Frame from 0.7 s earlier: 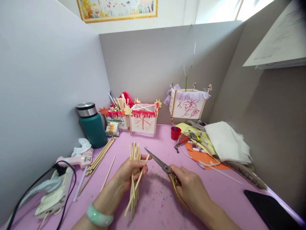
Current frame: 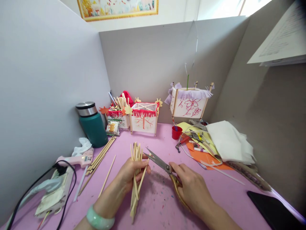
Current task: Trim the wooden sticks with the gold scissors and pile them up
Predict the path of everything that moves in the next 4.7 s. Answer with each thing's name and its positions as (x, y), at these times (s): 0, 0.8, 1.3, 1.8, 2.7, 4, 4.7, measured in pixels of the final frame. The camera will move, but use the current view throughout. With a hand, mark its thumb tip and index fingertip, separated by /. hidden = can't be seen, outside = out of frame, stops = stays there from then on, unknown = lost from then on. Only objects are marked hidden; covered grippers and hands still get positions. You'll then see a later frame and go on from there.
wooden stick: (141, 183) (138, 185) (140, 184) (140, 182) (140, 183) (139, 183) (150, 180)
left hand: (149, 161)/(148, 163) (147, 162)/(149, 161) (149, 161)/(148, 161) (150, 162)/(150, 159) (150, 161)/(149, 159) (149, 159)/(146, 158) (145, 155)/(145, 148)
right hand: (178, 177)/(169, 166) (174, 177)/(169, 175) (177, 178)/(169, 168) (175, 178)/(171, 177) (176, 179)/(168, 166) (177, 178)/(168, 168) (170, 175)/(170, 171)

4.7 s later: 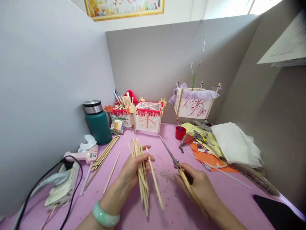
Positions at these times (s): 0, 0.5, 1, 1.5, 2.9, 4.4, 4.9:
gold-handled scissors: (178, 166) (184, 165) (199, 158) (184, 165) (175, 172) stops
bundle of wooden sticks: (142, 174) (142, 175) (142, 176) (152, 186) (144, 181) (143, 178) (143, 178)
wooden stick: (154, 178) (162, 167) (167, 166) (153, 190) (140, 178) stops
right hand: (175, 174)/(174, 171) (177, 173)/(175, 170) (192, 162)/(188, 159) (178, 172)/(175, 169) (180, 177)/(174, 169) (180, 178)/(175, 173) (179, 178)/(173, 172)

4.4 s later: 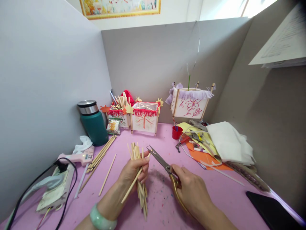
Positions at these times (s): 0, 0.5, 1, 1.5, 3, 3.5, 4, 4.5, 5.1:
bundle of wooden sticks: (140, 179) (139, 179) (139, 178) (140, 178) (110, 153) (117, 167) (133, 171) (135, 176) (136, 177)
wooden stick: (108, 174) (108, 174) (108, 174) (108, 174) (108, 174) (125, 174) (137, 176) (136, 182) (134, 182)
left hand: (150, 160)/(152, 154) (149, 160)/(151, 152) (149, 160)/(152, 153) (148, 158)/(150, 154) (119, 161)/(116, 158) (134, 159)/(134, 161) (148, 159)/(146, 162) (148, 161)/(145, 165) (146, 162)/(148, 161)
right hand: (176, 177)/(171, 172) (175, 177)/(170, 172) (174, 176)/(173, 180) (176, 178)/(170, 173) (176, 173)/(174, 176) (175, 174)/(173, 177) (177, 174)/(172, 171) (175, 175)/(170, 166) (174, 176)/(170, 170)

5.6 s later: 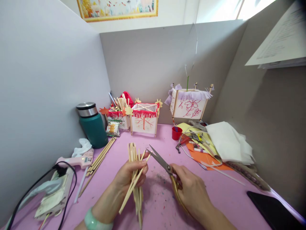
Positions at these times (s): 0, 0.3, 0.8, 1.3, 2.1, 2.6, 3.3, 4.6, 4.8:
wooden stick: (135, 183) (136, 183) (134, 185) (133, 183) (132, 178) (131, 178) (130, 179) (129, 167) (129, 160)
left hand: (147, 163)/(146, 166) (147, 164)/(144, 171) (145, 165)/(144, 169) (145, 165)/(147, 163) (146, 162)/(148, 156) (145, 163)/(148, 156) (143, 162)/(148, 156) (140, 159)/(148, 155) (141, 168)/(147, 154)
right hand: (174, 178)/(170, 172) (174, 178)/(170, 170) (174, 179)/(171, 178) (174, 179)/(172, 182) (177, 178)/(171, 171) (174, 178)/(171, 177) (175, 180)/(168, 172) (175, 176)/(172, 176) (174, 177)/(172, 179)

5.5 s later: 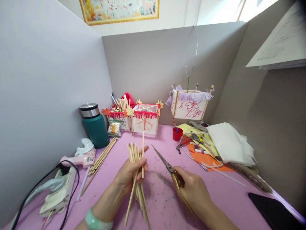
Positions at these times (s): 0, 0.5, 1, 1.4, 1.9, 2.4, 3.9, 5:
gold-handled scissors: (172, 171) (173, 170) (190, 159) (188, 160) (180, 166) (171, 172) stops
bundle of wooden sticks: (138, 180) (143, 182) (157, 193) (156, 195) (150, 186) (140, 177) (138, 177) (136, 174)
wooden stick: (143, 155) (152, 169) (167, 196) (167, 199) (151, 196) (136, 183) (134, 184) (136, 180)
left hand: (146, 158)/(148, 149) (155, 169)/(158, 162) (175, 196)/(178, 188) (175, 204)/(180, 195) (168, 179)/(168, 172) (150, 160)/(149, 156) (148, 159)/(148, 157) (148, 158)/(147, 154)
right hand: (174, 175)/(172, 177) (175, 174)/(173, 173) (179, 165)/(179, 156) (177, 167)/(178, 158) (173, 173)/(172, 165) (175, 178)/(170, 169) (176, 180)/(170, 175) (175, 178)/(169, 173)

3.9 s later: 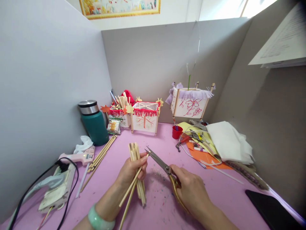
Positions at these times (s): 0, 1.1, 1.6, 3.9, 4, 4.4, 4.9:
bundle of wooden sticks: (138, 174) (136, 171) (136, 172) (101, 156) (105, 156) (128, 159) (136, 168)
wooden stick: hidden hidden hidden hidden hidden (129, 171) (138, 179)
left hand: (148, 157)/(148, 155) (148, 155)/(147, 152) (148, 156)/(147, 152) (111, 155)/(107, 156) unknown
right hand: (175, 177)/(170, 173) (174, 175)/(169, 171) (175, 176)/(171, 176) (173, 176)/(170, 176) (173, 176)/(170, 176) (175, 173)/(171, 172) (177, 175)/(171, 165)

